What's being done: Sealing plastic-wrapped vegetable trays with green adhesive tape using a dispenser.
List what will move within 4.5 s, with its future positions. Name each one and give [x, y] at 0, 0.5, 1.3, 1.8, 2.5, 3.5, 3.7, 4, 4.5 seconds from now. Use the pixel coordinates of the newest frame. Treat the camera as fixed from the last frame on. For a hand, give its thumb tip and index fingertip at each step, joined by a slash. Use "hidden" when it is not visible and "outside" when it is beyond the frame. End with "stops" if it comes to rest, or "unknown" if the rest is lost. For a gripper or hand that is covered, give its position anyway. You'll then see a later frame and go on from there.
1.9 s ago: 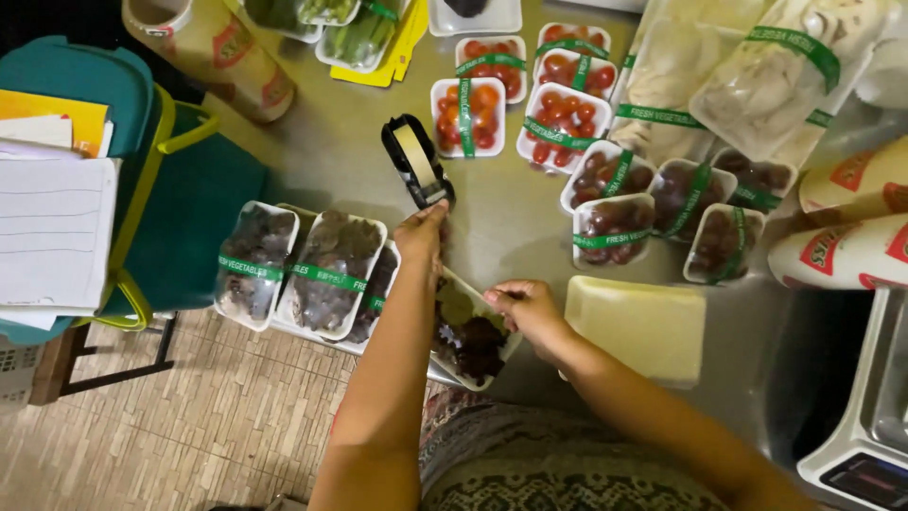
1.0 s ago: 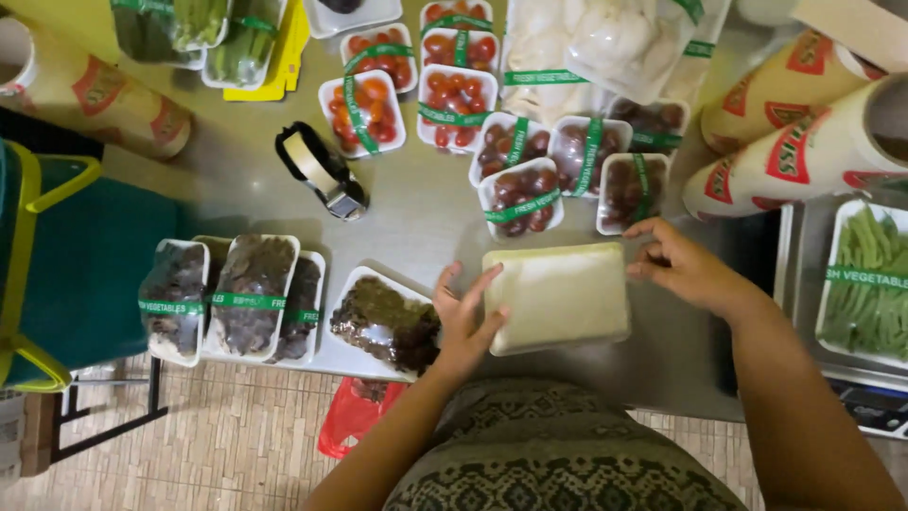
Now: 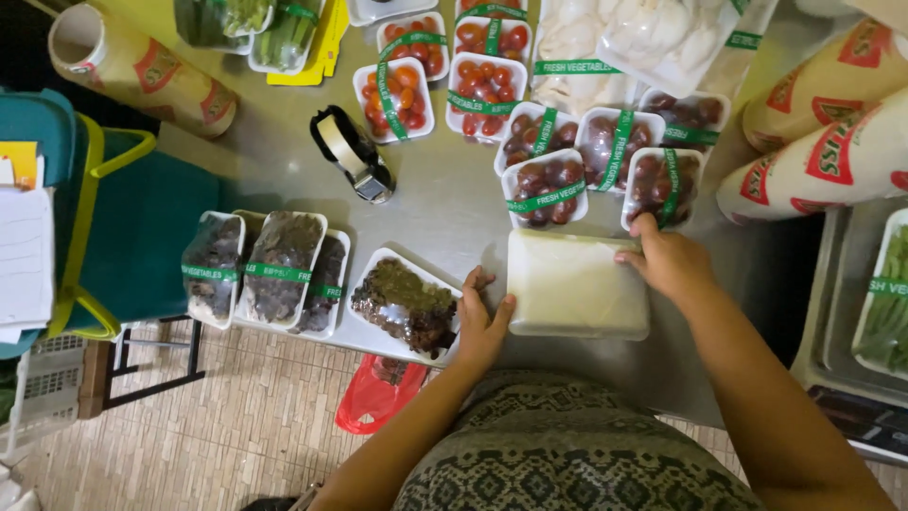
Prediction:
black tape dispenser: [352, 153] [352, 153] [336, 157] [331, 157] [336, 156] [351, 155] stops
left hand: [512, 297]/[479, 267] [530, 244]/[509, 239] [378, 189]/[370, 184] [373, 191]/[364, 183] [360, 179]/[384, 189] [395, 190]/[396, 191] [421, 209]/[415, 181] [484, 307]/[475, 257] [508, 349]/[487, 305]
right hand: [621, 258]/[639, 233] [620, 260]/[655, 235] [376, 171]/[384, 166] [396, 210]/[403, 219] [428, 272]/[427, 282] [454, 281]/[451, 279] [531, 267]/[525, 258] [609, 305]/[598, 267] [622, 323]/[617, 298]

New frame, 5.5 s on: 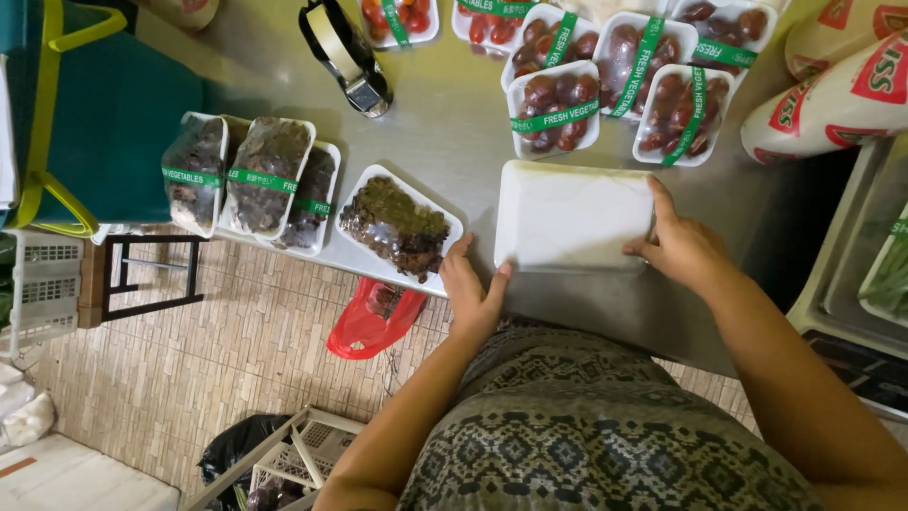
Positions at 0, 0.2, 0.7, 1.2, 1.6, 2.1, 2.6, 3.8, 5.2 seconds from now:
wrapped tray of white mushrooms: [575, 219] [577, 217] [573, 218] [600, 234] [583, 229] [588, 240] stops
strip of green printed tape: hidden hidden hidden hidden hidden hidden outside outside [594, 231]
left hand: [507, 266]/[473, 237] [546, 245]/[485, 215] [508, 218]/[508, 205] [508, 236]/[520, 222] [508, 234]/[532, 206] outside outside outside [602, 172]/[592, 164]
right hand: [626, 247]/[651, 179] [627, 249]/[651, 180] [644, 244]/[653, 213] [705, 244]/[679, 241] [659, 269]/[668, 246] outside outside outside [587, 299]/[615, 298]

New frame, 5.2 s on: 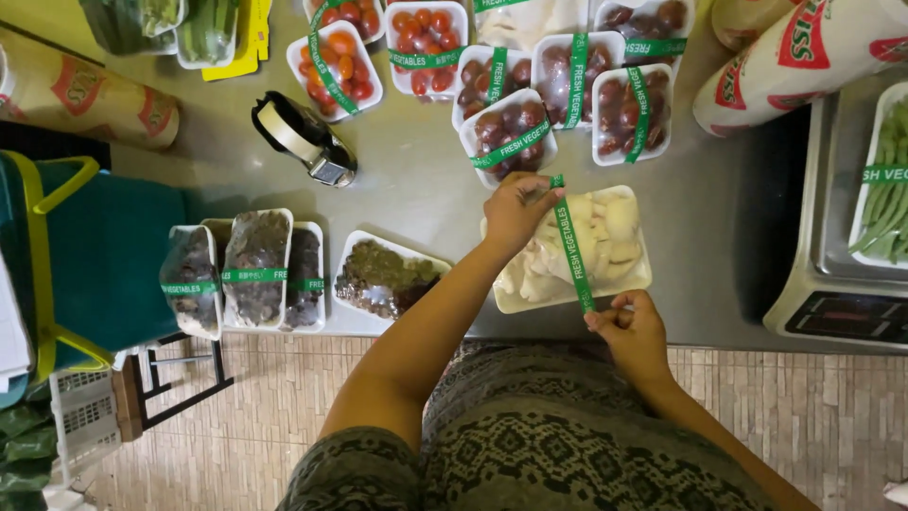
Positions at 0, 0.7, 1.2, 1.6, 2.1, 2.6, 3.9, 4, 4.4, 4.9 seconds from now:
wrapped tray of white mushrooms: [570, 250] [572, 247] [612, 256] [613, 277] [540, 256] [332, 326] [393, 238] stops
wrapped tray of red-green lettuce: [389, 280] [389, 280] [389, 280] [389, 280] [389, 280] [470, 268] [572, 242] [570, 243] [573, 242] [525, 255]
strip of green printed tape: [573, 247] [575, 247] [608, 263] [574, 321] [541, 282] [336, 330] [401, 235] [386, 240] stops
left hand: [564, 193]/[554, 186] [559, 199]/[552, 194] [564, 219]/[563, 212] [548, 249]/[565, 242] [445, 258]/[501, 254] [218, 335]/[309, 302] [405, 229]/[372, 205] [482, 264]/[469, 234] [536, 294]/[550, 268] [654, 254]/[672, 240]
right hand: [585, 313]/[612, 305] [578, 299]/[587, 297] [648, 315]/[650, 305] [664, 315]/[666, 285] [615, 260]/[610, 243] [442, 268]/[448, 257] [608, 288]/[610, 259] [610, 290]/[609, 261] [619, 297]/[613, 274] outside

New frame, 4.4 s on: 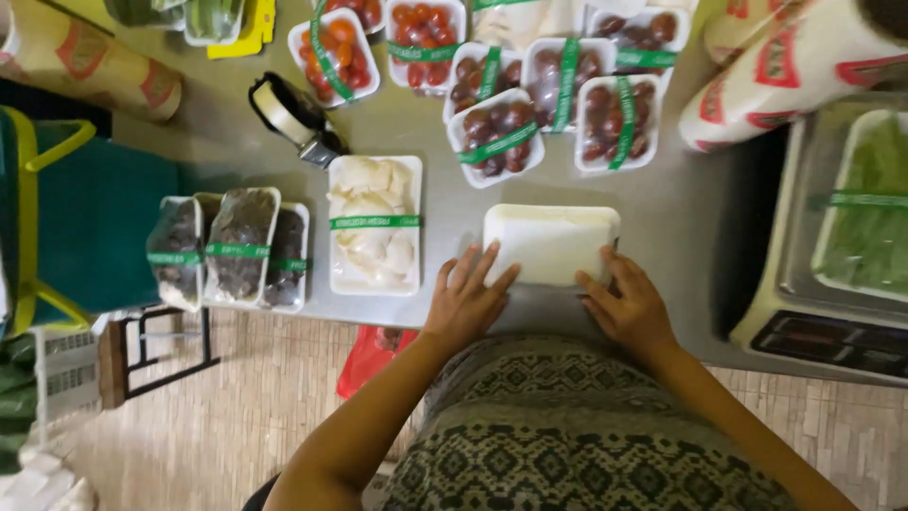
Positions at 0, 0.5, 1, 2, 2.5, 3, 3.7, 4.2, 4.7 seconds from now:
wrapped tray of red-green lettuce: [550, 246] [501, 254] [548, 255] stops
black tape dispenser: [295, 121] [295, 121] [295, 121] [255, 125] [255, 113] [248, 111] stops
left hand: [504, 290]/[517, 265] [614, 257]/[632, 245] [461, 212]/[463, 210] [294, 152]/[290, 148] [296, 133]/[288, 133] [295, 123]/[305, 132] [365, 177]/[368, 147] [477, 272]/[471, 230] [483, 273]/[475, 236]
right hand: [583, 299]/[579, 276] [890, 337]/[889, 333] [653, 274]/[652, 272] [288, 128]/[293, 130] [375, 178]/[381, 183] [381, 189]/[387, 195] [540, 217]/[538, 215] [607, 239]/[609, 208] [596, 243]/[600, 212]

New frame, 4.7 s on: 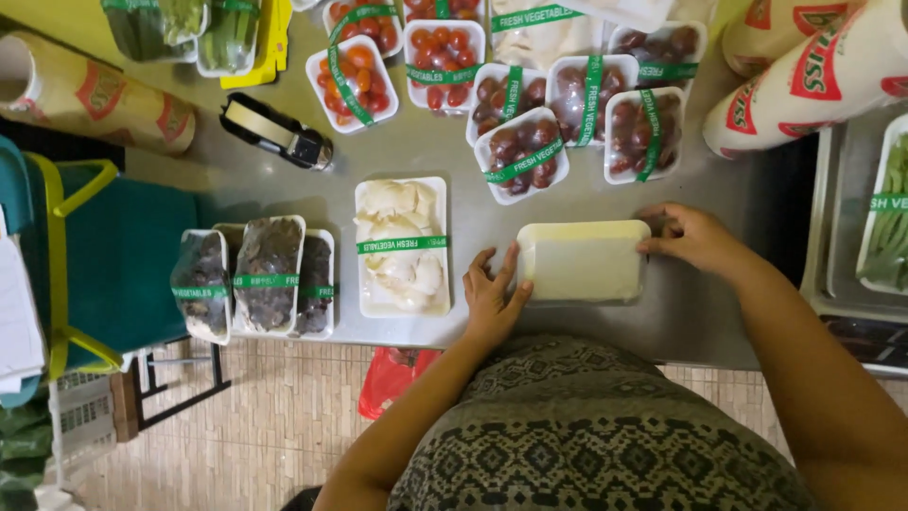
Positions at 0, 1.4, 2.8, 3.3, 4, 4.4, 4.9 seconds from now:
left hand: [528, 286]/[516, 249] [562, 264]/[516, 220] [320, 160]/[308, 157] [312, 162]/[298, 155] [320, 154]/[329, 159] [345, 140]/[335, 116] [524, 333]/[513, 281]
right hand: [640, 249]/[640, 218] [644, 246]/[634, 242] [305, 143]/[312, 141] [383, 218]/[391, 226] [402, 224]/[401, 225] [513, 206]/[510, 193] [662, 290]/[663, 245]

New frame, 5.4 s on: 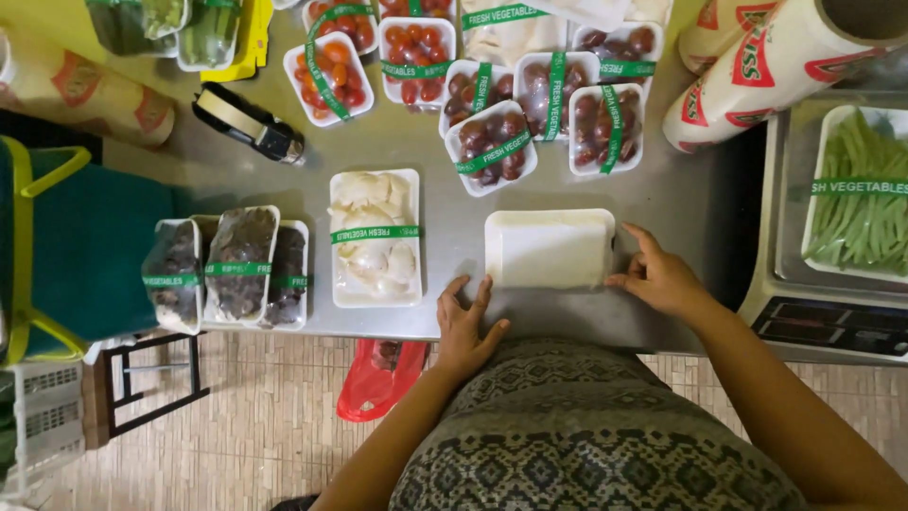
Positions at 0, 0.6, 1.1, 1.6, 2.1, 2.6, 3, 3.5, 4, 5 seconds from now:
left hand: [508, 326]/[489, 279] [488, 306]/[484, 276] [478, 300]/[450, 274] [503, 272]/[491, 264] [493, 266]/[483, 265] [477, 252]/[476, 248] [515, 273]/[511, 267] [695, 318]/[695, 296] outside outside
right hand: [609, 281]/[625, 226] [593, 281]/[612, 254] [595, 280]/[614, 277] [598, 283]/[608, 278] [601, 274]/[599, 274] [619, 242]/[608, 239] [617, 261]/[620, 246] outside outside outside

